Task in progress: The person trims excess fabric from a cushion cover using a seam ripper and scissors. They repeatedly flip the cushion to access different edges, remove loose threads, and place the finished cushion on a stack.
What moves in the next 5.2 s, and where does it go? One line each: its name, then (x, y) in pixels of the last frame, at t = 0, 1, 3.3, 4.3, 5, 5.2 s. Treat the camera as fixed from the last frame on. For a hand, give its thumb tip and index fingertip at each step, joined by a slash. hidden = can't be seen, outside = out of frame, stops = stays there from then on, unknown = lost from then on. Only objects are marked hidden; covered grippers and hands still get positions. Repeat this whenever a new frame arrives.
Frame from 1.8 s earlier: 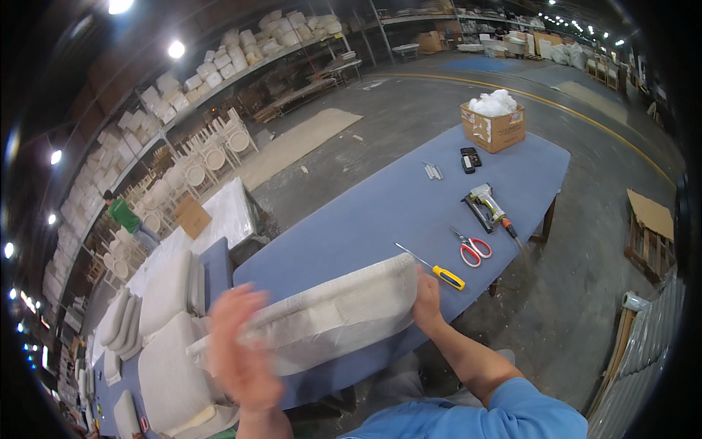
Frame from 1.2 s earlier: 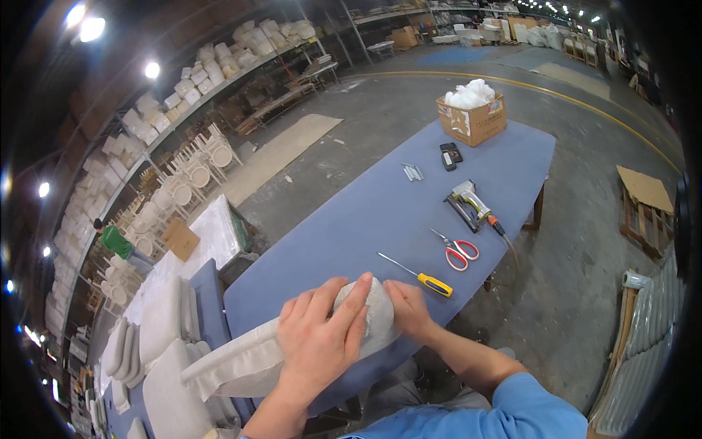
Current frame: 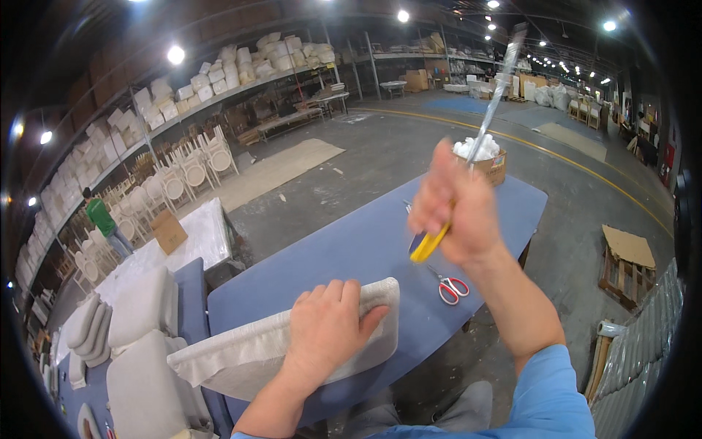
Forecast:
light gray upholstered cushion: (276, 351) (278, 355) (268, 346) (278, 341) stops
long yellow-handled screwdriver: (468, 167) (399, 200) (493, 215) (472, 153) (415, 163) (403, 195)
left hand: (382, 310)/(351, 300) (383, 314)/(353, 307) (392, 303)/(386, 282) (388, 296)/(355, 290) stops
right hand: (453, 140)/(452, 193) (372, 198)/(391, 227) (490, 190)/(479, 204) (456, 119)/(459, 173) (388, 152)/(407, 193) (365, 197)/(391, 229)

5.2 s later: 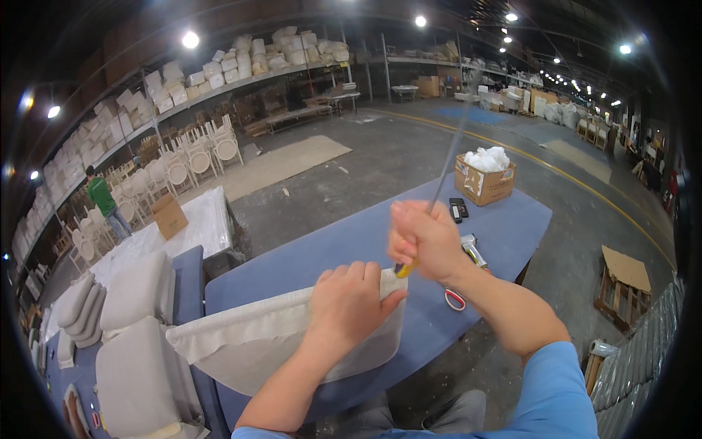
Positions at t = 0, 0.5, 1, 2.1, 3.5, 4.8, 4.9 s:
long yellow-handled screwdriver: (433, 201) (482, 149) (444, 187) (458, 160) (490, 177) (502, 228) (500, 231)
left hand: (402, 296)/(368, 287) (408, 300)/(372, 293) (404, 302)/(369, 296) (409, 308)/(377, 302) (406, 307)/(372, 300) (413, 303)/(409, 264) (409, 299)/(407, 264)
right hand: (393, 199)/(416, 234) (464, 130)/(470, 166) (421, 178)/(436, 207) (439, 145)/(453, 179) (452, 168)/(456, 208) (491, 210)/(491, 235) (491, 217)/(491, 240)

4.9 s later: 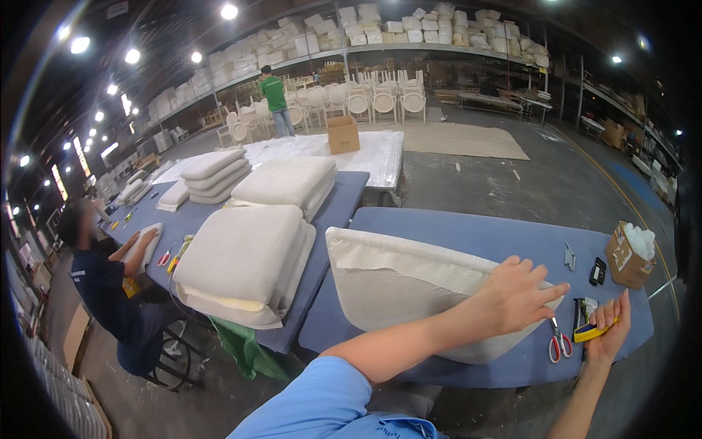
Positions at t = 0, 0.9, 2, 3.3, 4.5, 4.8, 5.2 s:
light gray upholstered cushion: (433, 288) (433, 289) (444, 296) stops
long yellow-handled screwdriver: (627, 308) (618, 321) (634, 309) (618, 241) (639, 269) (636, 266) (618, 239)
left hand: (549, 316)/(565, 285) (548, 316)/(566, 287) (539, 320)/(540, 290) (537, 321)/(535, 292) (537, 323)/(562, 299) (537, 322)/(543, 287) (536, 328)/(535, 299)
right hand: (628, 291)/(618, 312) (619, 303)/(608, 322) (639, 285)/(617, 313) (601, 226)/(600, 263) (625, 249)/(618, 282) (626, 243)/(616, 279) (611, 215)/(606, 254)

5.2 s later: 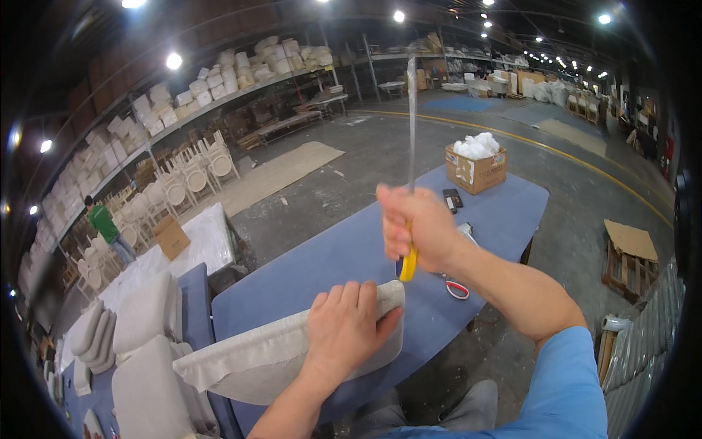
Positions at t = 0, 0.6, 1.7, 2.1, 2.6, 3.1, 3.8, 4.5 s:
light gray upholstered cushion: (290, 351) (292, 356) (299, 345) (281, 346) (267, 335) (254, 345) (249, 344) (276, 347)
long yellow-handled screwdriver: (411, 189) (448, 216) (427, 325) (399, 343) (411, 345) hidden hidden (436, 287)
left hand: (395, 312)/(371, 293) (409, 316)/(386, 304) (174, 330)/(183, 332) (164, 298)/(169, 297) (312, 312)/(300, 312) (323, 312)/(311, 320) (320, 320)/(309, 326) (314, 316)/(311, 326)
right hand: (386, 175)/(407, 211) (425, 192)/(436, 216) (415, 315)/(407, 318) (389, 344)/(381, 348) (399, 340)/(389, 345) (419, 304)/(423, 308) (406, 311)/(411, 308) (427, 275)/(422, 301)

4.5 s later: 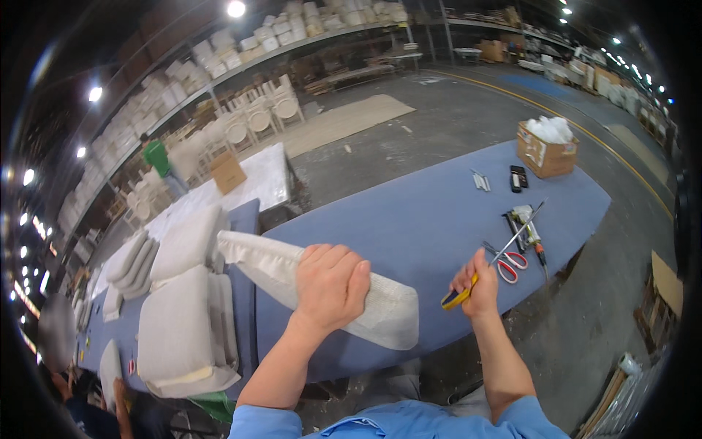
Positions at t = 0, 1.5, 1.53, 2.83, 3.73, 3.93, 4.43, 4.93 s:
light gray upholstered cushion: (318, 291) (307, 289) (308, 290) (327, 268) (330, 266) (327, 271) stops
long yellow-handled screwdriver: (491, 262) (476, 204) (484, 197) (469, 171) (467, 171) (517, 136) (486, 172) (490, 199)
left hand: (365, 265)/(359, 274) (371, 266)/(359, 278) (373, 265)/(361, 277) (397, 227)/(387, 239) (398, 227)/(388, 238) (394, 233)/(382, 243) (383, 244)/(372, 253) (384, 240)/(374, 250)
right hand: (485, 248)/(474, 274) (424, 209)/(439, 256) (450, 186)/(458, 238) (423, 177)/(439, 209) (445, 145)/(464, 184) (479, 111)/(495, 158) (457, 160)/(472, 199) (458, 177)/(466, 207)

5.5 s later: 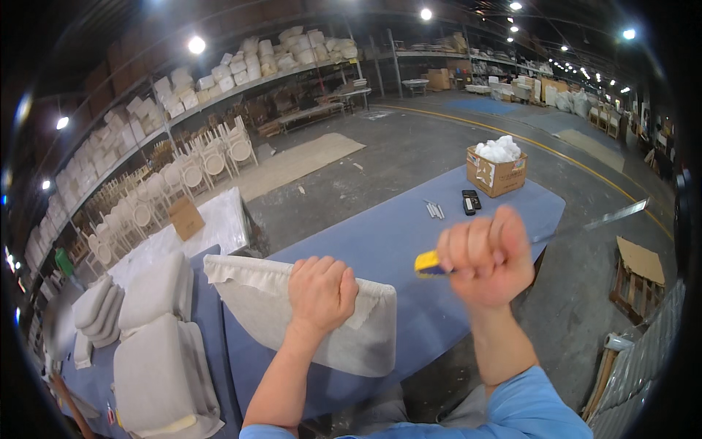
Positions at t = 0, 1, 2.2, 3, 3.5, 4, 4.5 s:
light gray upholstered cushion: (298, 313) (301, 306) (300, 314) (280, 334) (272, 330) (313, 306) (412, 281)
long yellow-handled screwdriver: (524, 244) (446, 220) (440, 220) (416, 285) (415, 298) (414, 322) hidden
left hand: (348, 271)/(339, 284) (360, 260)/(352, 271) (349, 277)/(342, 287) (341, 307)/(333, 313) (327, 306)/(327, 292) (374, 395)/(385, 393) (344, 326)/(365, 321)
right hand: (475, 234)/(474, 261) (415, 210)/(425, 241) (417, 194)/(426, 229) (421, 296)/(430, 288) (336, 326)/(324, 263) (394, 289)/(381, 267) (503, 375)/(510, 328)

